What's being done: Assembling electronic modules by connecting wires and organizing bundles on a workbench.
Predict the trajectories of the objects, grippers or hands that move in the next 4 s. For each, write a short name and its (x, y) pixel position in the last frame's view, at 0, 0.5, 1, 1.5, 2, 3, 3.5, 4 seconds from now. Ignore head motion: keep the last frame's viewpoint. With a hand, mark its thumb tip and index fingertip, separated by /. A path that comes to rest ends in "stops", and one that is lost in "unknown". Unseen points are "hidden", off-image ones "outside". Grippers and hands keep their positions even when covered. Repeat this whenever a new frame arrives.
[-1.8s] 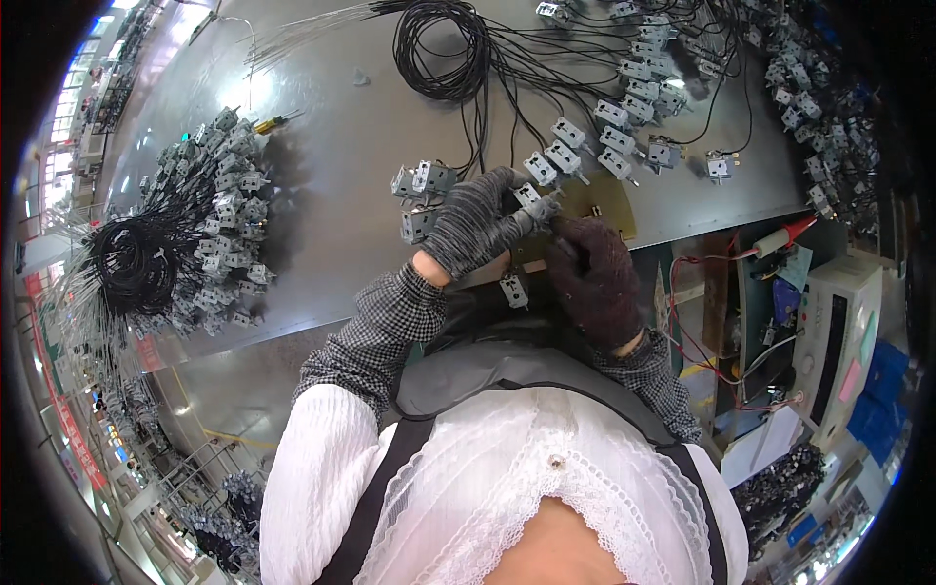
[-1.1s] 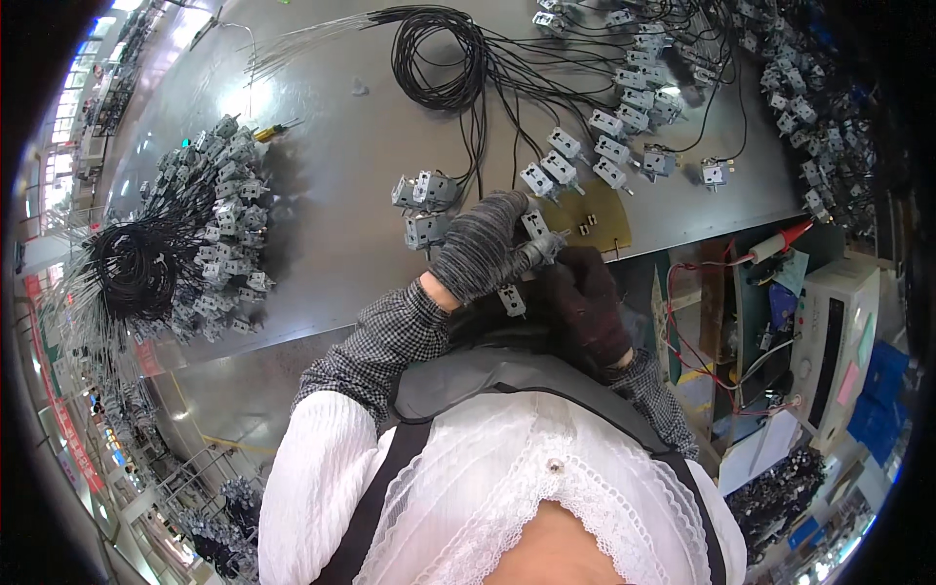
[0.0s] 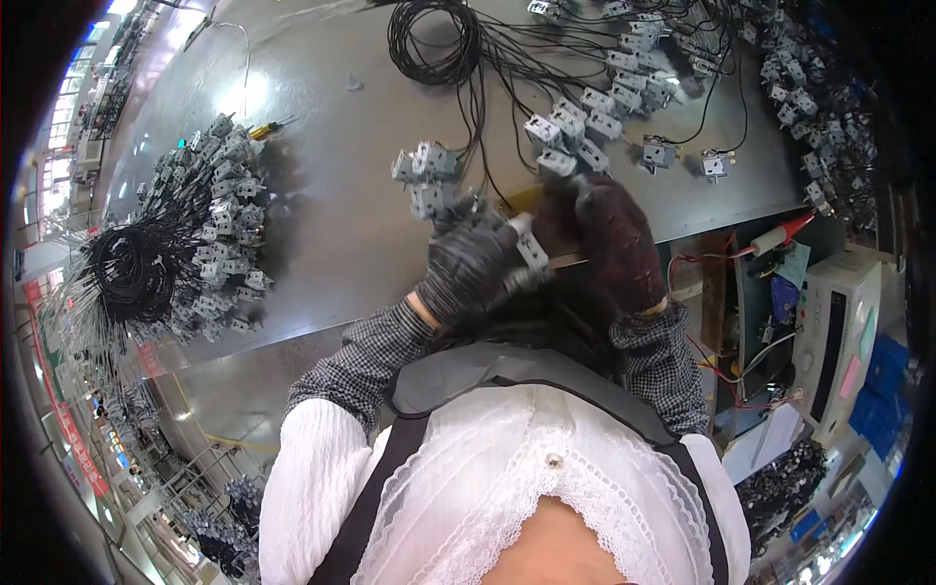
coiled black wire bundle with metal modules: (515, 76) (515, 64) (512, 61) (516, 58) (515, 57) (512, 79) stops
left hand: (537, 272)/(527, 219) (544, 260)/(525, 206) (543, 230)/(525, 194) (549, 237)/(530, 198) (556, 232)/(529, 189) (532, 218)/(523, 187) (552, 214)/(519, 192) (551, 234)/(527, 201)
right hand: (595, 194)/(561, 187) (570, 269)/(569, 248) (546, 268)/(534, 269) (547, 273)/(558, 254) (587, 246)/(553, 259) (594, 208)/(581, 196) (552, 253)/(557, 229) (543, 273)/(550, 258)

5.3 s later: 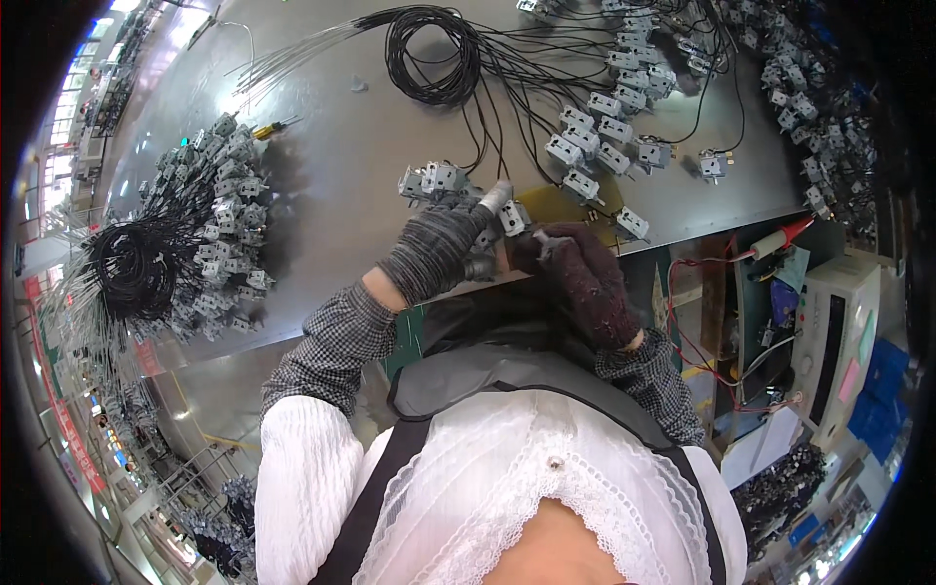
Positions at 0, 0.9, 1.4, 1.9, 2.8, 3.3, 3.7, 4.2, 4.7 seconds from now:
black knob with metal shaft: hidden (561, 249) (562, 267) hidden hidden (538, 254) (587, 224) (565, 253) (544, 280)
left hand: (488, 254)/(501, 204) (525, 228)/(535, 195) (532, 243)/(531, 201) (542, 251)/(530, 213) (558, 245)/(543, 192) (505, 197)/(510, 152) (537, 218)/(533, 191) (535, 231)/(521, 205) (539, 229)/(534, 200)
right hand: (558, 245)/(537, 237) (566, 250)/(563, 233) (554, 277)/(566, 256) (548, 275)/(551, 256) (558, 285)/(548, 271) (544, 257)/(527, 250) (594, 229)/(590, 208) (544, 265)/(549, 242) (547, 282)/(535, 278)

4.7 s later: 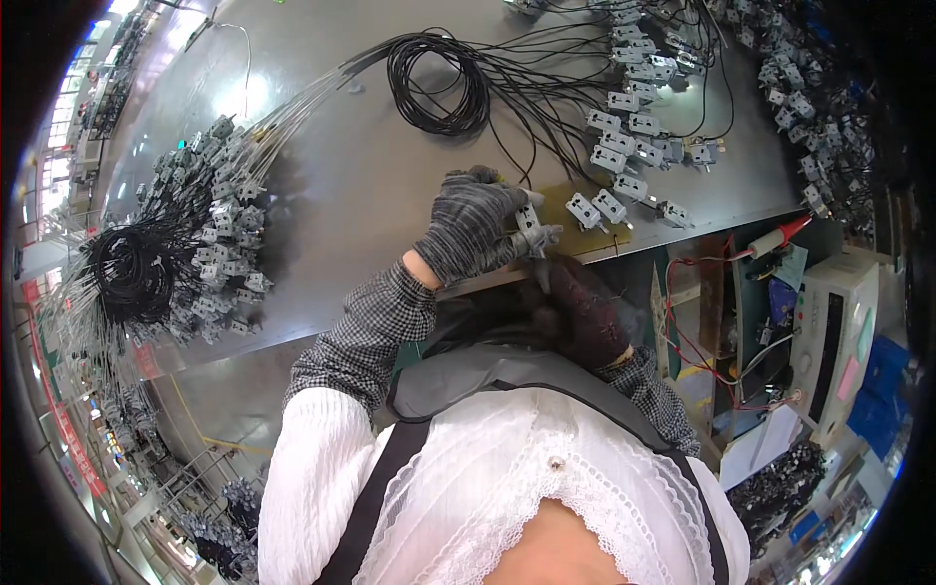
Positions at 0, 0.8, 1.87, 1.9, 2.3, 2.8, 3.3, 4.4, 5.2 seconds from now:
coiled black wire bundle with metal modules: (526, 102) (532, 100) (535, 100) (536, 99) (534, 100) (531, 104) (529, 105) (517, 102) (251, 178)
black knob with metal shaft: (544, 281) hidden (577, 219) (579, 218) (559, 235) (535, 268) hidden (545, 284) (573, 312)
left hand: (538, 230)/(534, 201) (554, 236)/(533, 198) (536, 227)/(559, 185) (535, 225)/(556, 184) (528, 204)/(535, 176) (518, 235)/(525, 201) (540, 249)/(534, 208) (427, 91)/(426, 82) (125, 224)/(130, 179)
right hand: (547, 283)/(535, 279) (542, 270)/(555, 258) (584, 229)/(571, 213) (585, 230)/(573, 213) (562, 252)/(568, 230) (534, 275)/(530, 268) (538, 281)/(548, 266) (575, 264)/(552, 286) (559, 317)/(554, 297)

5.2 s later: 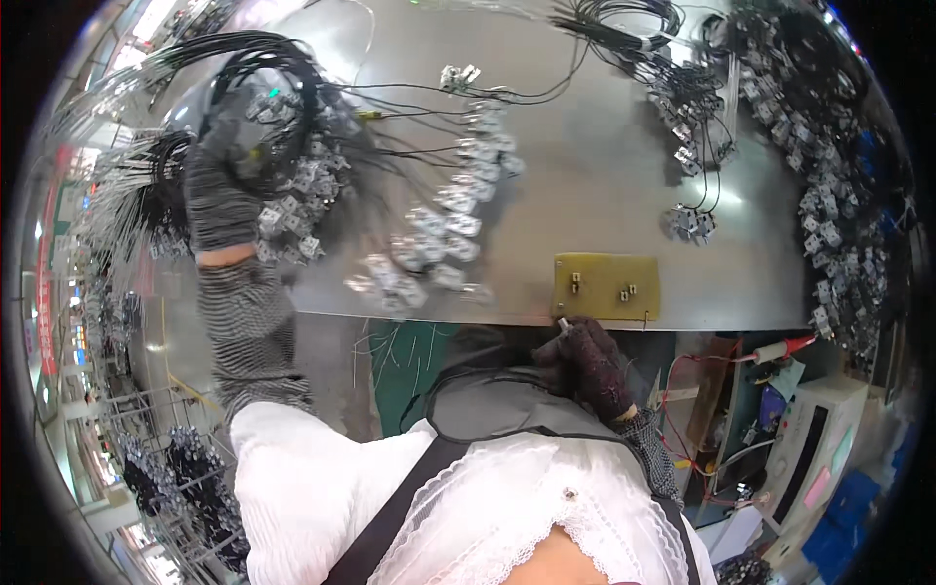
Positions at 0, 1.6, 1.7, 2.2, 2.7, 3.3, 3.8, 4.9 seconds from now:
coiled black wire bundle with metal modules: (329, 146) (289, 168) (284, 171) (280, 178) stops
tied black wire bundle with metal modules: (661, 66) (661, 66) (661, 66) (661, 66) (661, 66) (661, 66) (661, 66) (869, 230)
pair of metal modules with black leads: (471, 80) (491, 22) (510, 42) (534, 118) (590, 142) (639, 167) (639, 167) hidden
yellow screwdriver: (376, 116) (376, 116) (376, 116) (376, 116) (452, 101) (626, 215) hidden hidden
black knob with metal shaft: (565, 331) (420, 188) (420, 188) (420, 188) (420, 188) (420, 188) (420, 188) hidden
left hand: (225, 118)/(241, 88) (431, 182)/(415, 149) (416, 170)/(404, 147) (392, 157)/(378, 144) (381, 161)/(367, 146) (434, 154)/(412, 135) (730, 121)/(716, 105) (813, 112)/(812, 117)
right hand: (552, 359)/(553, 341) (546, 11)/(547, 5) (578, 23)/(576, 24) (515, 131)/(522, 141) (481, 124)/(480, 120) (593, 265)/(590, 261) (715, 253)/(713, 241) (794, 218)/(809, 200)

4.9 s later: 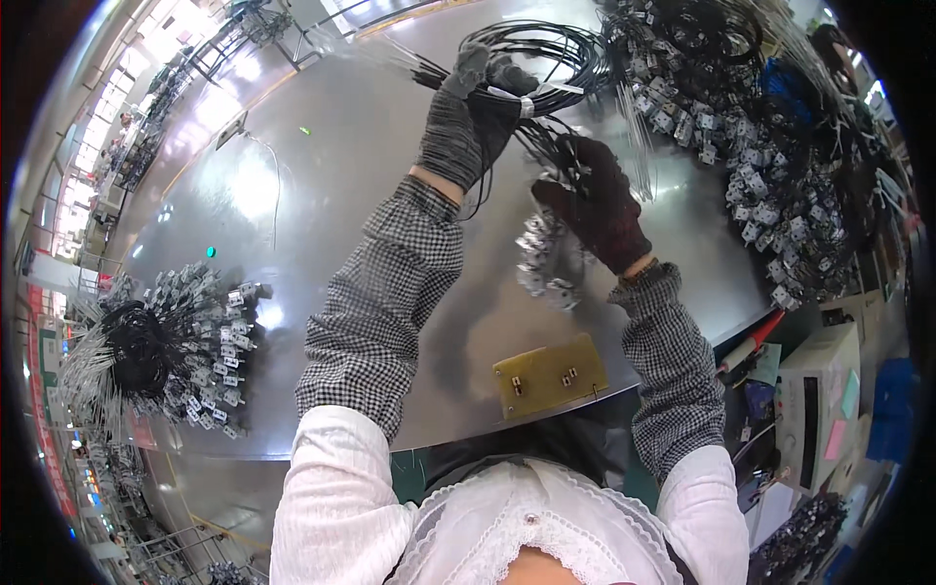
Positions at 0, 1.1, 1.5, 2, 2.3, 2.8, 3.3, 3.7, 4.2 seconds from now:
tied black wire bundle with metal modules: (544, 132) (219, 319) (264, 351) (386, 312) (408, 301) (415, 287) (439, 286) (430, 258) (415, 272)
black knob with metal shaft: hidden (375, 373) (472, 319) (523, 297) stops
thin metal wrench: hidden hidden hidden (576, 320) (501, 343) (523, 322) (545, 302) (561, 286) (555, 351)
left hand: (466, 57)/(488, 58) (110, 281)/(119, 257) (279, 275)/(219, 250) (549, 392)/(561, 368) (407, 327)/(408, 311) (477, 302)/(461, 260) (496, 261)/(467, 236) (462, 193)/(421, 178) (503, 390)/(505, 356)
right hand: (548, 183)/(565, 147) (402, 388)/(382, 375) (481, 333)/(472, 316) (558, 339)/(564, 312) (490, 363)/(486, 331) (551, 237)/(544, 248) (500, 175)/(514, 170) (554, 309)/(560, 272) (560, 369)/(558, 339)

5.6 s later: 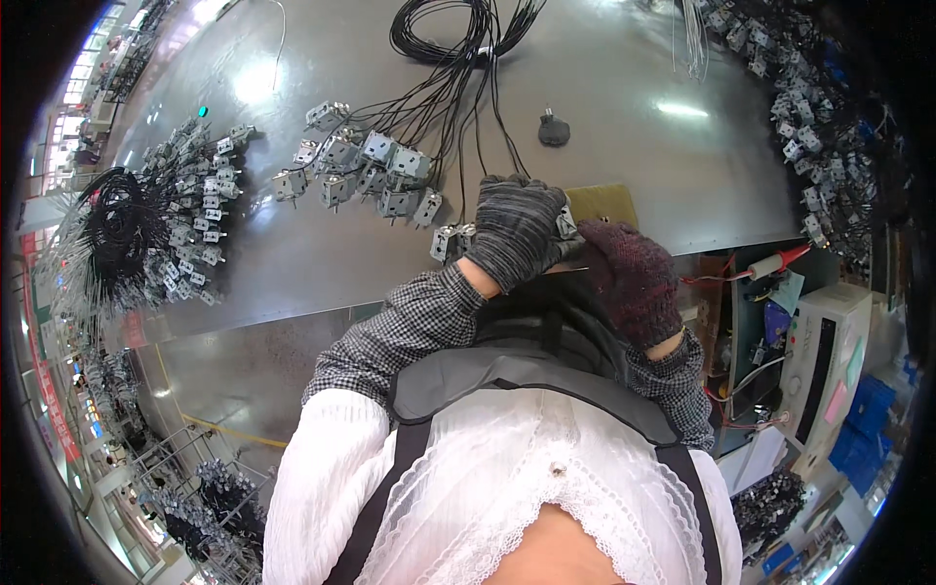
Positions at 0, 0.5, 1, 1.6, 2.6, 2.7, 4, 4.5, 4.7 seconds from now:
left hand: (577, 246)/(559, 203) (575, 250)/(560, 205) (528, 255)/(542, 211) (570, 246)/(554, 204) (495, 256)/(496, 212) (503, 256)/(502, 211) (568, 248)/(548, 205) (572, 247)/(551, 209) (516, 249)/(518, 191)
right hand: (597, 252)/(588, 228) (599, 248)/(590, 230) (576, 253)/(563, 232) (596, 248)/(585, 224) (545, 272)/(535, 251) (551, 264)/(541, 243) (591, 247)/(582, 230) (590, 242)/(582, 226) (578, 252)/(570, 234)

